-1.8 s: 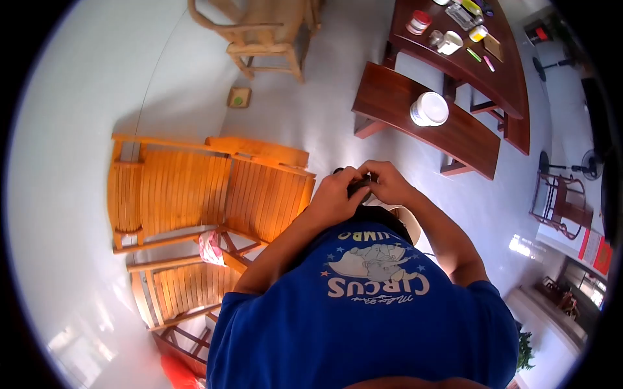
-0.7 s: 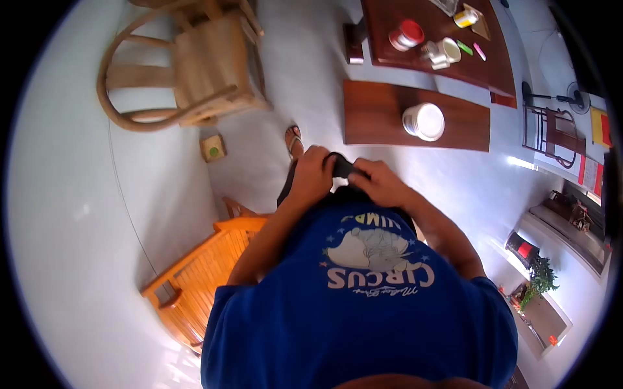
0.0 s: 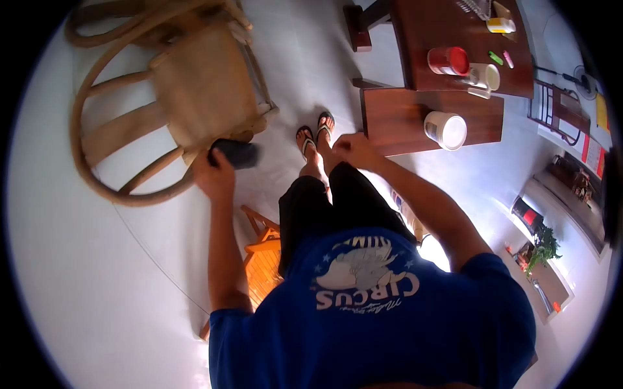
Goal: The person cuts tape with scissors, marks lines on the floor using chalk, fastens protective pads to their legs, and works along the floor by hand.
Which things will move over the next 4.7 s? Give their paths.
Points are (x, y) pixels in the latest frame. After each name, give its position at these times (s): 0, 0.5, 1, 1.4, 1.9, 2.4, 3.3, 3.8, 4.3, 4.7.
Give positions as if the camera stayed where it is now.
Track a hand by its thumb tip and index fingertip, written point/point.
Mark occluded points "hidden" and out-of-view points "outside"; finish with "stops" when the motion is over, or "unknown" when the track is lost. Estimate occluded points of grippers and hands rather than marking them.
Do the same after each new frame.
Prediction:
gray and yellow cloth: (237, 154) (227, 151) (242, 132) (238, 139) (226, 159) (225, 153) (261, 162) (321, 173) (385, 192) (348, 175)
left hand: (215, 149)/(208, 147) (213, 140)/(211, 152) (245, 134)/(222, 125) (232, 130)/(216, 137) (212, 148)/(208, 161) (218, 140)/(208, 149) (263, 153)/(242, 153) (324, 165)/(305, 161) (384, 183)/(375, 184) (333, 148)/(324, 153)
right hand: (334, 150)/(337, 150) (326, 81)/(327, 81) (325, 74)/(327, 75) (325, 75)/(326, 74) (298, 94)/(299, 95) (356, 127)/(358, 128) (450, 233)/(449, 233) (450, 227)/(444, 225) (394, 197)/(400, 171) (368, 177)/(363, 179)

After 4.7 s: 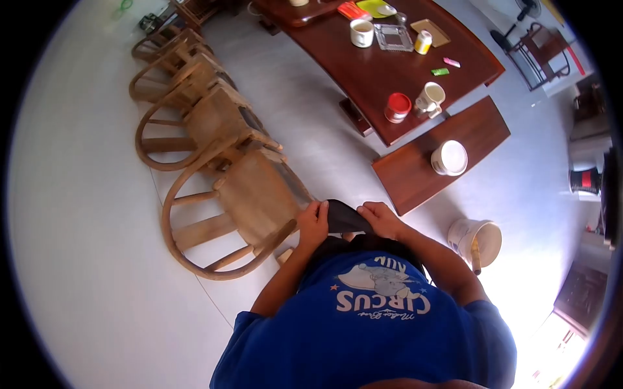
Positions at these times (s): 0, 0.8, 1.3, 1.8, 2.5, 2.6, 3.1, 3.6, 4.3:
gray and yellow cloth: (345, 218) (338, 144) (307, 121) (231, 71) (226, 29) (223, 29) (212, 30) (214, 20) outside
left hand: (325, 202)/(324, 209) (282, 153)/(286, 162) (301, 114)/(311, 117) (233, 66)/(237, 67) (227, 26)/(231, 28) (224, 25)/(227, 28) (212, 23)/(213, 32) (216, 16)/(211, 25) outside
right hand: (358, 214)/(360, 219) (338, 128)/(337, 134) (306, 140)/(300, 136) (273, 64)/(276, 69) (241, 22)/(244, 24) (238, 16)/(241, 19) outside outside outside

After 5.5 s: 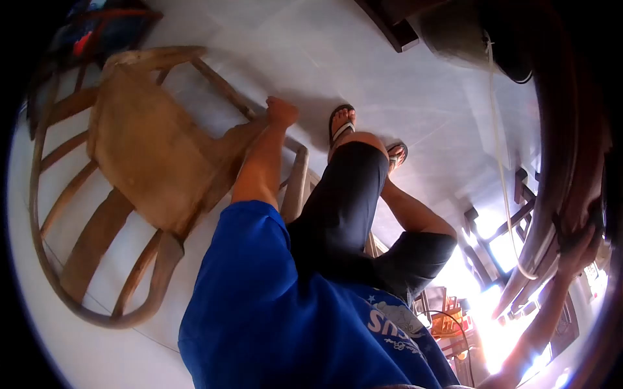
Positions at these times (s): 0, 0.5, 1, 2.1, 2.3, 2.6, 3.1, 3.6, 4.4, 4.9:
gray and yellow cloth: (576, 231) (578, 261) (579, 269) (580, 274) (579, 279) (577, 280) (578, 282) (578, 284) (579, 290) (577, 290)
left hand: (291, 110)/(279, 104) (276, 98)/(253, 94) (275, 95)/(253, 87) (309, 104)/(293, 90) (308, 100)/(294, 85) (315, 103)/(300, 86) (317, 99)/(302, 83) (323, 100)/(316, 90) (346, 104)/(338, 88) (344, 105)/(339, 96)

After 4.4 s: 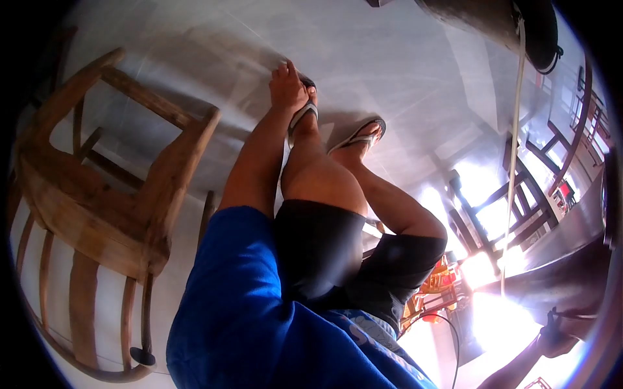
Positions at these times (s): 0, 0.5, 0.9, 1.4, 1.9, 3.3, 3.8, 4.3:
dark gray bucket with handle: (494, 19) (494, 19) (494, 19) (494, 19) (494, 19) (494, 19) (494, 19) (494, 7)
left hand: (301, 83)/(289, 62) (298, 84)/(291, 73) (254, 76)/(246, 66) (268, 86)/(253, 70) (299, 80)/(284, 63) (300, 90)/(294, 90) (529, 65)/(520, 54) (552, 46)/(544, 21)

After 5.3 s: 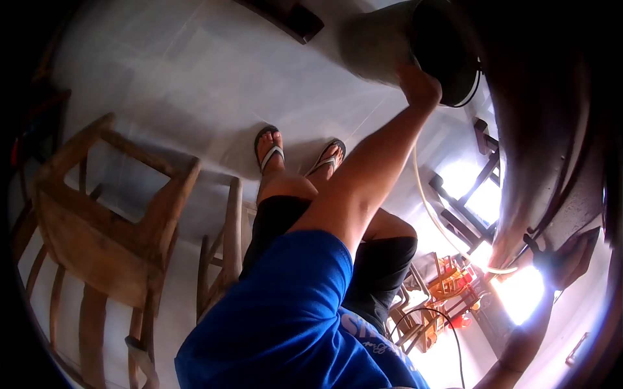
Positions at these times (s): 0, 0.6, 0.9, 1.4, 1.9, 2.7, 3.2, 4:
gray and yellow cloth: (567, 257) (565, 268) (571, 277) (572, 286) (572, 288) (571, 286) stops
dark gray bucket with handle: (409, 47) (401, 63) stops
left hand: (426, 78)/(402, 63) (290, 93)/(283, 87) (259, 132)/(247, 118) (270, 130)/(254, 117) (276, 133)/(261, 120) (281, 138)/(267, 122) (357, 104)/(356, 102) (339, 94)/(338, 79)
right hand: (550, 237)/(583, 235) (554, 251)/(585, 250) (576, 248)/(596, 252) (576, 263)/(592, 265) (577, 267)/(593, 270) (574, 263)/(592, 266) (572, 253)/(592, 255) (571, 254)/(587, 257)

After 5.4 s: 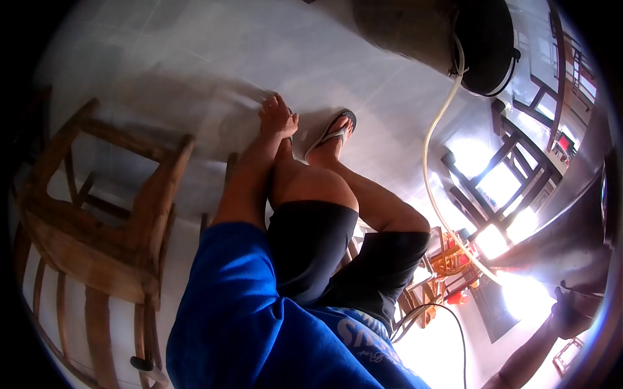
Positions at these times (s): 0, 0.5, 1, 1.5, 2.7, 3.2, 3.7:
gray and yellow cloth: (571, 311) (573, 305) (578, 296) (572, 308) (568, 315) (579, 314) (575, 307)
left hand: (295, 115)/(276, 96) (307, 99)/(300, 91) (486, 53)/(477, 53) (358, 77)/(358, 73) (313, 65)/(311, 56) (473, 37)/(471, 30) (240, 21)/(227, 17)

